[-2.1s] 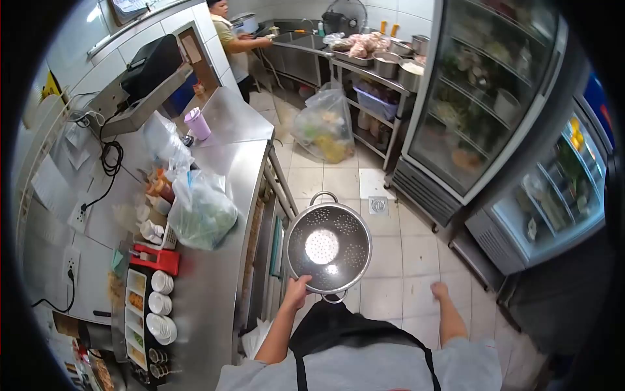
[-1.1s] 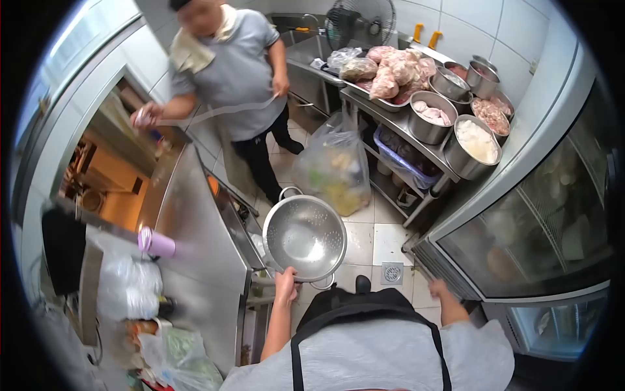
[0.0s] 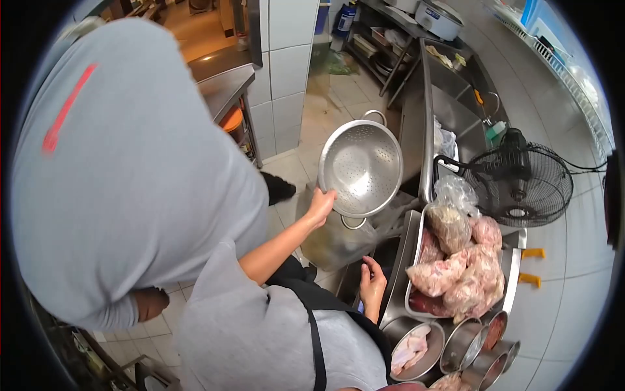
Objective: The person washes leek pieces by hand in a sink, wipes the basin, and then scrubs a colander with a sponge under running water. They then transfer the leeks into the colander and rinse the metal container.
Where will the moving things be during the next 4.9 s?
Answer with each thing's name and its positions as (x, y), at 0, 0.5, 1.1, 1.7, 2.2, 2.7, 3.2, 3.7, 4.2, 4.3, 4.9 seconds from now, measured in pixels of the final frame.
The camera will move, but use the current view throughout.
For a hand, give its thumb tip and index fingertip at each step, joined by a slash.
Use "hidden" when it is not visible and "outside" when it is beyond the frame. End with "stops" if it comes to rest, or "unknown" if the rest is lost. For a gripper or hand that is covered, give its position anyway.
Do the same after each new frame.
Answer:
steel colander: (360, 168) (333, 119) (358, 60) (426, 56) (461, 109) (463, 132) (472, 85) (454, 79) (452, 83) (452, 85) (457, 86)
blue-green sponge: hidden hidden hidden (425, 159) (402, 188) (426, 167) (458, 91) (436, 98) (458, 115) (458, 109) (423, 105)
left hand: (333, 191)/(331, 182) (316, 138)/(316, 134) (343, 57)/(342, 61) (414, 44)/(413, 47) (456, 94)/(457, 98) (459, 123)/(466, 128) (461, 75)/(465, 77) (448, 70)/(451, 74) (445, 73)/(449, 77) (447, 75)/(450, 79) (452, 76)/(451, 79)
right hand: (366, 264)/(367, 258) (374, 181)/(373, 178) (445, 110)/(449, 113) (434, 163)/(433, 167) (410, 177)/(414, 189) (449, 151)/(449, 159) (465, 80)/(471, 79) (449, 84)/(450, 81) (466, 92)/(471, 91) (465, 89)/(471, 87) (447, 82)/(450, 79)

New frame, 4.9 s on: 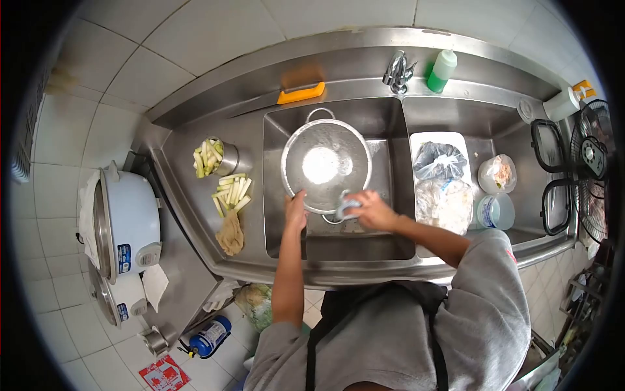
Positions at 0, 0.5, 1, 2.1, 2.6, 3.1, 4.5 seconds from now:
steel colander: (326, 166) (340, 178) (354, 169) (366, 149) (354, 165) (358, 157) (359, 167)
blue-green sponge: (347, 205) (493, 211) stops
left hand: (305, 188)/(302, 182) (314, 194)/(312, 188) (327, 186)/(325, 180) (366, 138)/(362, 136) (321, 179)/(333, 177) (355, 146)/(344, 138) (340, 186)/(344, 191)
right hand: (361, 208)/(348, 205) (464, 175)/(459, 165) (456, 106)/(452, 96) (357, 132)/(353, 121) (386, 150)/(385, 159) (352, 169)/(351, 160) (374, 132)/(379, 132)

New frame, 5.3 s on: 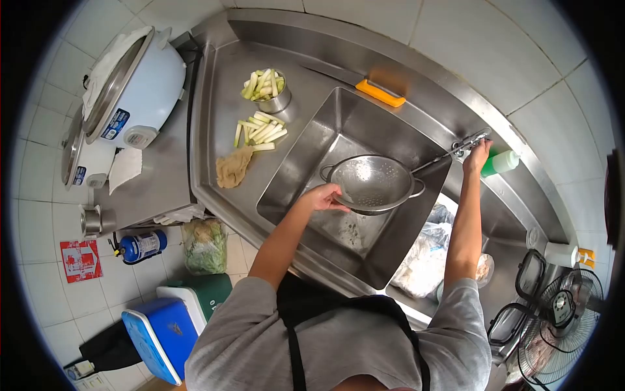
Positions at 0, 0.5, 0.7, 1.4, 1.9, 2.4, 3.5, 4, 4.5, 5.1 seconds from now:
steel colander: (371, 183) (350, 178) (339, 184) (344, 193) (339, 194) (338, 192) (298, 173) (272, 123) (263, 121) (255, 122)
small round metal container: (271, 95) (271, 95) (271, 95) (271, 95) (271, 95) (271, 95) (266, 88) (275, 65) (261, 101) (236, 79)
crumpled brown rag: (233, 167) (233, 167) (222, 170) (215, 173) stops
pile of cut leek pieces: (261, 131) (261, 131) (261, 131) (281, 157) (336, 183) (329, 182) (297, 166) (267, 126) (257, 134) (260, 123)
single leek piece: (237, 135) (237, 135) (237, 135) (237, 135) (232, 149) (312, 191) (268, 181) hidden hidden hidden
left hand: (340, 190)/(347, 195) (333, 174)/(331, 156) (319, 190)/(321, 162) (303, 198)/(309, 193) (302, 197)/(311, 189) (302, 194)/(311, 185) (252, 184)/(262, 179) (236, 140)/(245, 137) (218, 130)/(216, 126) (223, 87)/(213, 63)
right hand: (481, 137)/(486, 137) (265, 158)/(258, 152) (224, 166)/(221, 160) (268, 157)/(265, 144) (240, 148)/(235, 140) (280, 91)/(284, 96) (269, 79)/(271, 86) (282, 74)/(284, 67) (248, 106)/(269, 84) (223, 97)/(237, 58)

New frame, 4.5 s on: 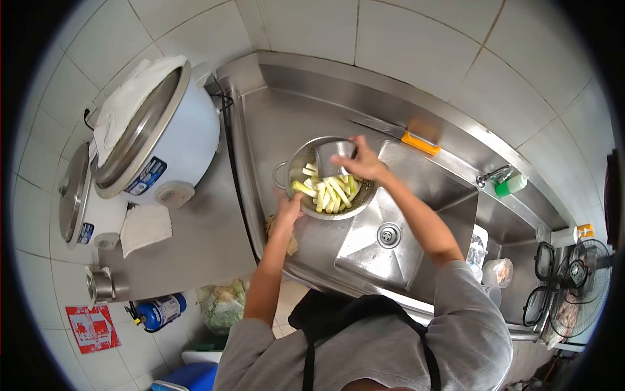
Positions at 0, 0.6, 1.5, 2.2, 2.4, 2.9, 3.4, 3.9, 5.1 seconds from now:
small round metal container: (335, 158) (335, 138) (467, 203) (456, 200) (453, 193) (470, 206) (484, 225) (495, 263) hidden
left hand: (300, 191)/(290, 185) (345, 149)/(320, 119) (465, 206)/(462, 194) (452, 197)/(449, 199) (449, 197)/(451, 198) (470, 195)/(478, 189) (480, 227)/(494, 228) (439, 258)/(456, 245) (409, 262)/(397, 254)
right hand: (339, 167)/(351, 143) (343, 160)/(360, 120) (507, 168)/(506, 171) (473, 184)/(470, 185) (480, 181)/(471, 187) (502, 173)/(499, 174) (503, 232)/(499, 209) (500, 272)/(517, 251) unknown

